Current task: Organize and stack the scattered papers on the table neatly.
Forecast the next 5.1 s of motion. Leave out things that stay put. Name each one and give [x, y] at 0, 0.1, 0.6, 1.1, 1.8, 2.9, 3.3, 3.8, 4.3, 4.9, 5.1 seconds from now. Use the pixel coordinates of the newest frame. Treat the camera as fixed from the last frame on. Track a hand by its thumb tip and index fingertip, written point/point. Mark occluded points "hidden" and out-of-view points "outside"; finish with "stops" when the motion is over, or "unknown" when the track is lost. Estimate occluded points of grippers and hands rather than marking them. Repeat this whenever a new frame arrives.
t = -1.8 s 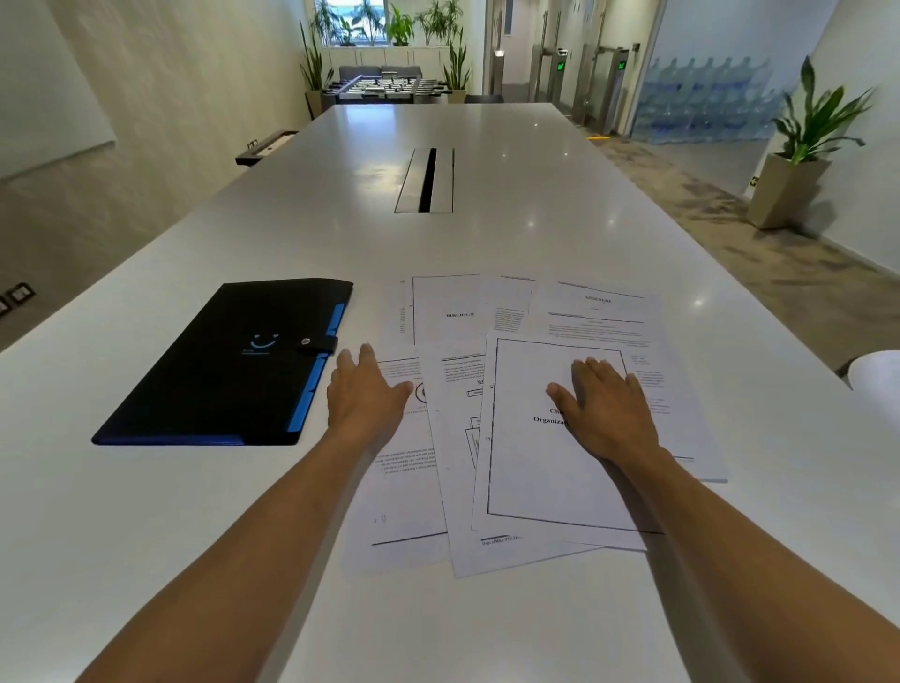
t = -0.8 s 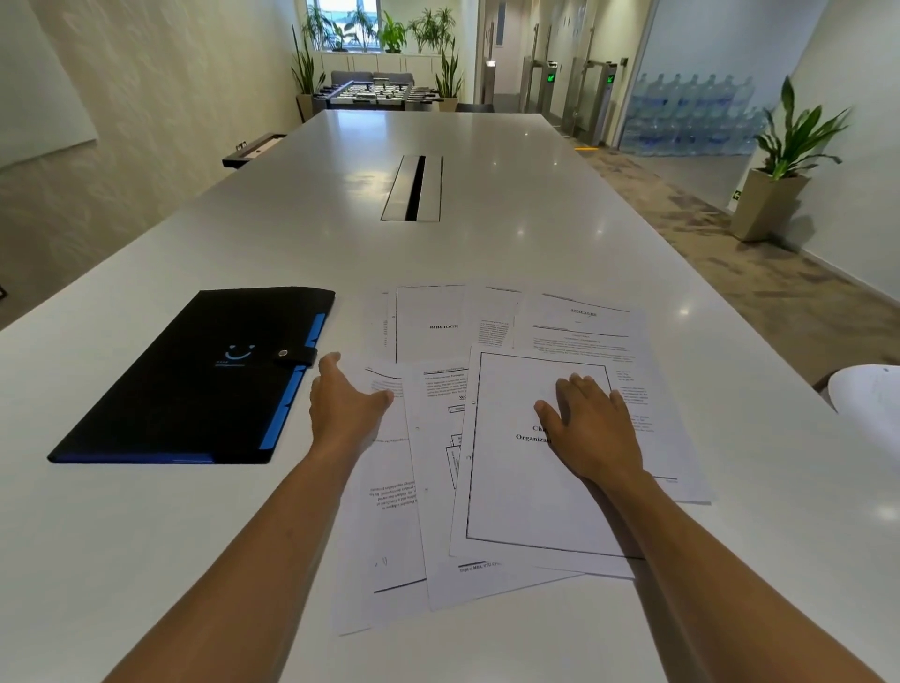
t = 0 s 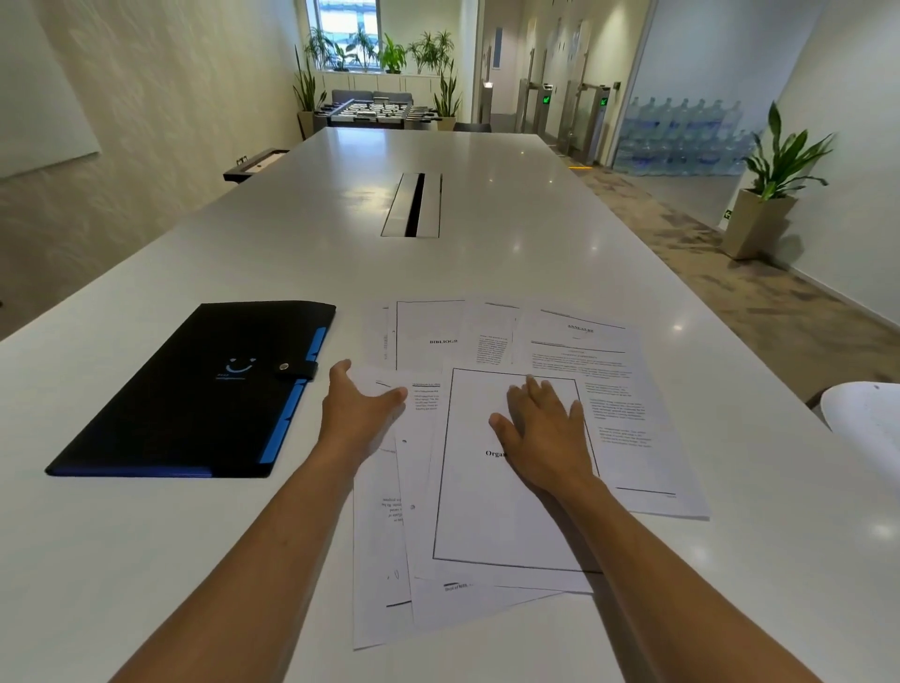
stack of white printed papers: [499, 456] [496, 456] [474, 461] [459, 405] [460, 328] [569, 394] [540, 390] [486, 389] [460, 398] [467, 399] [471, 386]
left hand: [404, 390]/[350, 359] [398, 393]/[353, 372] [439, 420]/[408, 393] [417, 364]/[387, 315] [422, 310]/[373, 264] [399, 376]/[365, 360] [400, 374]/[361, 350] [412, 366]/[376, 347] [421, 363]/[400, 361] [433, 380]/[411, 345] [432, 366]/[409, 328]
right hand: [499, 411]/[515, 384] [512, 405]/[535, 381] [474, 417]/[502, 385] [527, 368]/[527, 362] [522, 354]/[543, 319] [632, 395]/[645, 387] [600, 399]/[637, 387] [533, 389]/[566, 374] [503, 390]/[532, 369] [514, 382]/[541, 362] [529, 361]/[547, 363]

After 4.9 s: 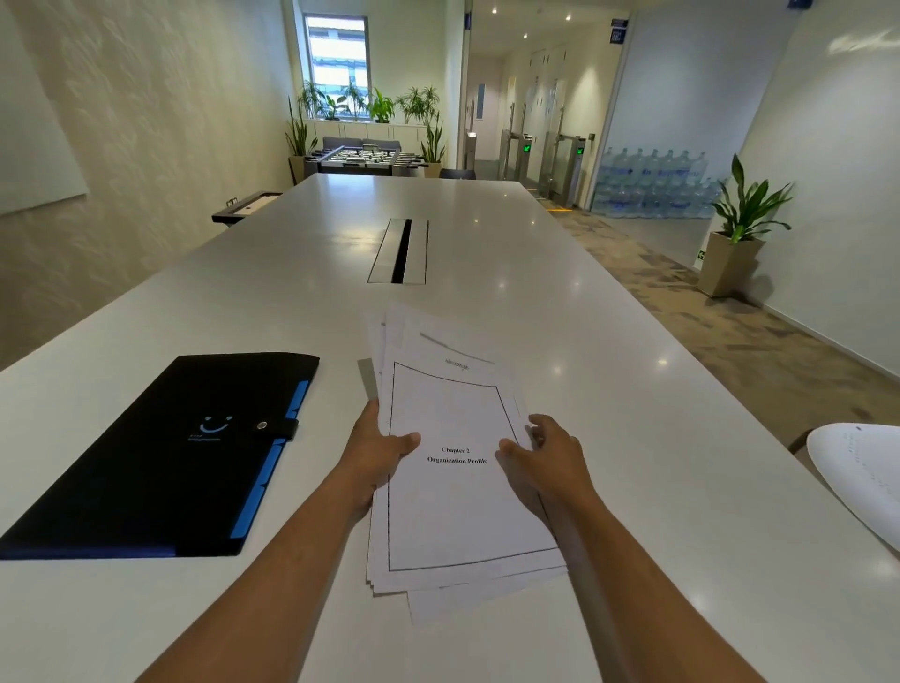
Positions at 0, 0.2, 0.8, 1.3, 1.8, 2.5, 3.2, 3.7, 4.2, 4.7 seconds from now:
stack of white printed papers: [456, 458] [459, 444] [480, 271] [470, 360] [473, 369] [474, 373] [476, 373] [472, 367] [476, 366] [479, 363]
left hand: [420, 439]/[398, 401] [419, 426]/[395, 384] [420, 307]/[390, 260] [418, 333]/[388, 288] [417, 359]/[380, 320] [411, 325]/[356, 247] [412, 300]/[371, 231] [402, 366]/[382, 327] [410, 402]/[394, 370] [425, 397]/[410, 369]
right hand: [504, 440]/[531, 417] [519, 418]/[537, 417] [553, 299]/[564, 268] [531, 345]/[546, 309] [532, 377]/[555, 338] [537, 348]/[618, 271] [543, 322]/[603, 243] [530, 376]/[542, 340] [525, 422]/[539, 386] [526, 432]/[549, 393]

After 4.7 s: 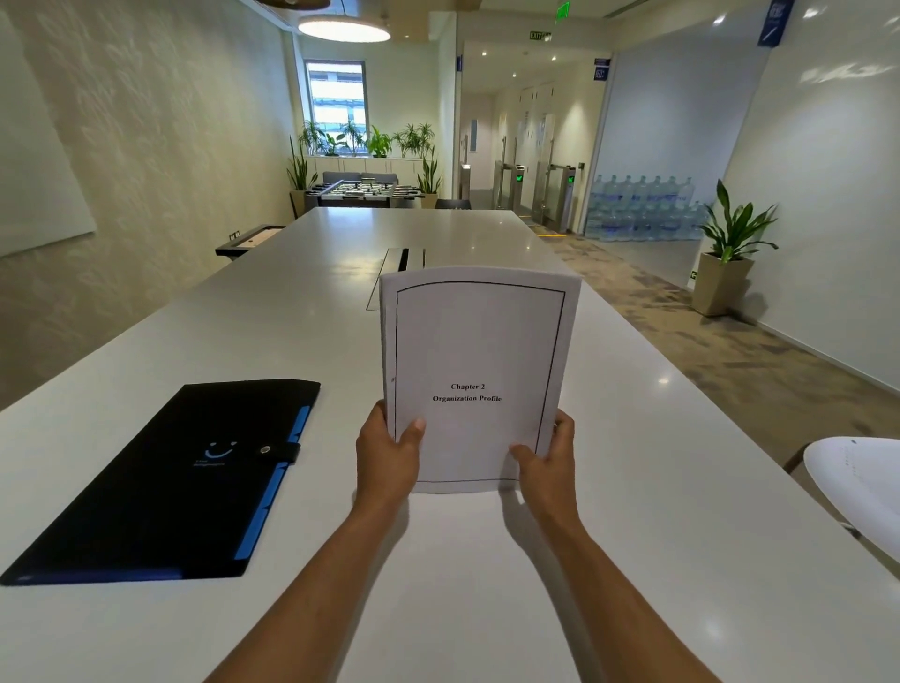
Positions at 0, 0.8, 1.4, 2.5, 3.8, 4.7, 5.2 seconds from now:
stack of white printed papers: [471, 383] [463, 370] [484, 411] [467, 420] [463, 414] [467, 415] [481, 395]
left hand: [420, 417]/[405, 391] [454, 429]/[441, 408] [366, 393]/[305, 374] [381, 392]/[365, 350] [368, 429]/[331, 378] [371, 453]/[357, 422] [354, 403]/[365, 394]
right hand: [518, 449]/[538, 411] [537, 437]/[546, 414] [569, 426]/[575, 399] [561, 400]/[588, 352] [559, 417]/[561, 390] [555, 446]/[556, 422] [563, 434]/[562, 415]

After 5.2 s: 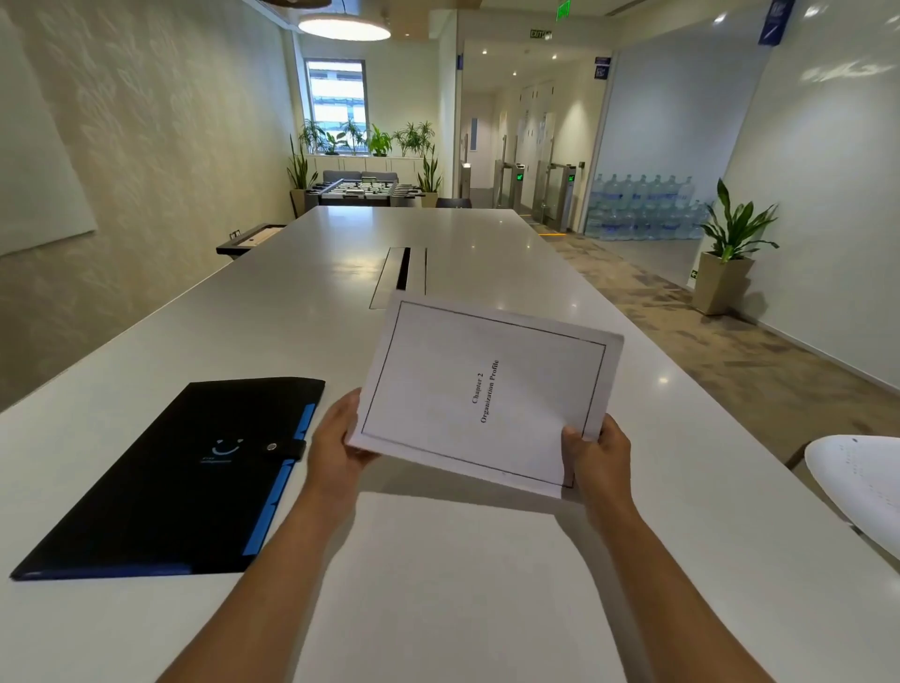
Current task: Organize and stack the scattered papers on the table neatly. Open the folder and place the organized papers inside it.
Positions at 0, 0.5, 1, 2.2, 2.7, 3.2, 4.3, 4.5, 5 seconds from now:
stack of white printed papers: [487, 393] [441, 377] [465, 365] [470, 410] [465, 467] stops
black and blue smiley folder: [193, 472] [193, 472] [193, 472] [193, 472] [193, 472] [193, 472] [193, 472] [193, 472] [171, 501]
left hand: [362, 400]/[372, 392] [399, 394]/[374, 386] [407, 356]/[400, 337] [418, 430]/[400, 400] [389, 479]/[394, 444] [350, 461]/[358, 446] [291, 473]/[279, 483] [289, 473]/[286, 455] [314, 469]/[291, 454]
right hand: [568, 431]/[567, 413] [490, 457]/[499, 438] [527, 388]/[556, 341] [529, 449]/[533, 418] [527, 484]/[533, 467] [514, 466]/[525, 444] [310, 470]/[324, 471] [300, 471]/[327, 473] [345, 440]/[348, 432]

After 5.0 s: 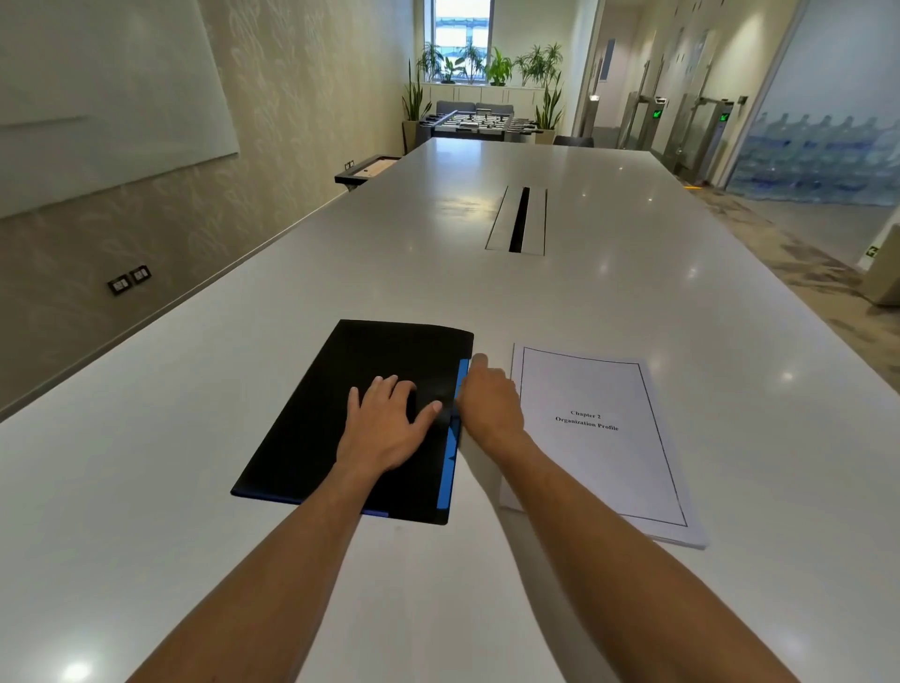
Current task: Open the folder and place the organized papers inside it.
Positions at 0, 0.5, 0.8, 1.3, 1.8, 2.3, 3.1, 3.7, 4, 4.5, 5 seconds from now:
stack of white printed papers: [591, 430] [591, 430] [591, 430] [591, 430] [591, 430] [591, 430] [588, 433] [589, 428] [590, 404] [547, 382] [516, 382]
black and blue smiley folder: [374, 414] [372, 422] [370, 419] [418, 427] [476, 433] [494, 456] [490, 430] [477, 430] [489, 445] [527, 473] [573, 498]
left hand: [436, 401]/[413, 383] [456, 427]/[447, 387] [455, 380]/[453, 368] [447, 403]/[416, 336] [405, 351]/[427, 292] [452, 388]/[446, 404] [516, 449]/[459, 420] [516, 447]/[460, 425] [498, 400]/[454, 405] [446, 373]/[443, 388] [455, 382]/[455, 395]
right hand: [467, 379]/[470, 371] [486, 386]/[484, 393] [488, 389]/[478, 393] [497, 376]/[484, 382] [509, 385]/[492, 381] [555, 393]/[582, 366] [648, 425]/[672, 446] [645, 436]/[653, 433] [643, 417]/[654, 398] [600, 374]/[606, 354] [563, 366]/[573, 341]

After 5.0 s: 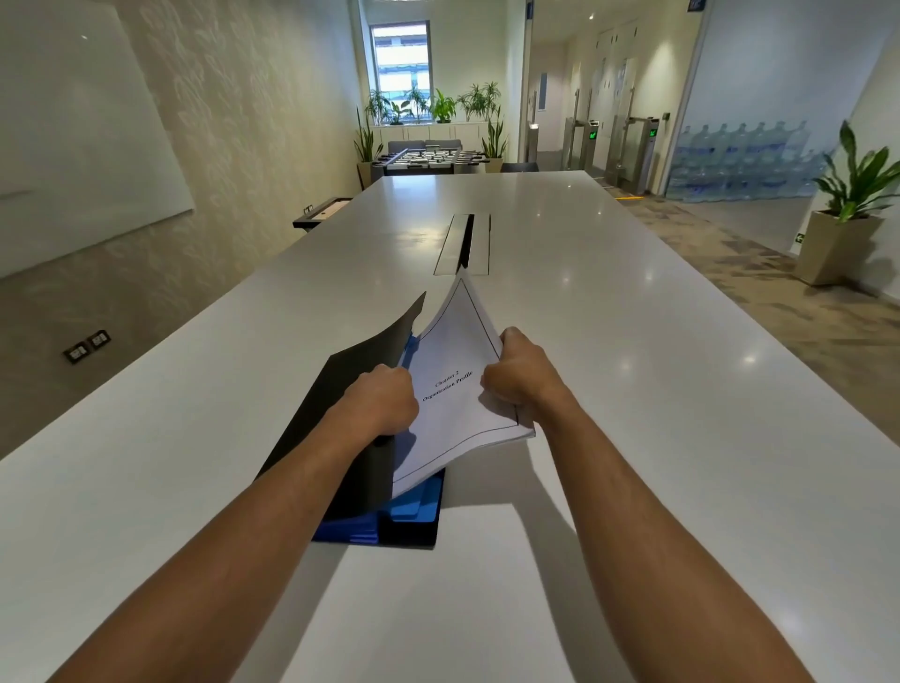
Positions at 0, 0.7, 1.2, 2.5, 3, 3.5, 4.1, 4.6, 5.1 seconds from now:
stack of white printed papers: [450, 390] [443, 487] [461, 455] hidden hidden hidden hidden hidden hidden
black and blue smiley folder: [354, 434] [397, 434] [397, 441] [407, 446] [406, 446] [421, 444] [457, 376] [438, 328] [419, 316]
left hand: [395, 398]/[394, 409] [448, 384]/[431, 386] [457, 404]/[460, 370] [473, 433]/[474, 415] [440, 418]/[437, 397] [392, 415]/[348, 397] [406, 382]/[386, 366] [394, 335]/[373, 321] [385, 317]/[363, 315]
right hand: [490, 370]/[499, 347] [411, 426]/[417, 416] [476, 402]/[493, 392] [476, 434]/[470, 426] [484, 435]/[492, 429] [481, 431]/[502, 438] [502, 396]/[520, 356] [472, 338]/[499, 321] [448, 320]/[462, 314]

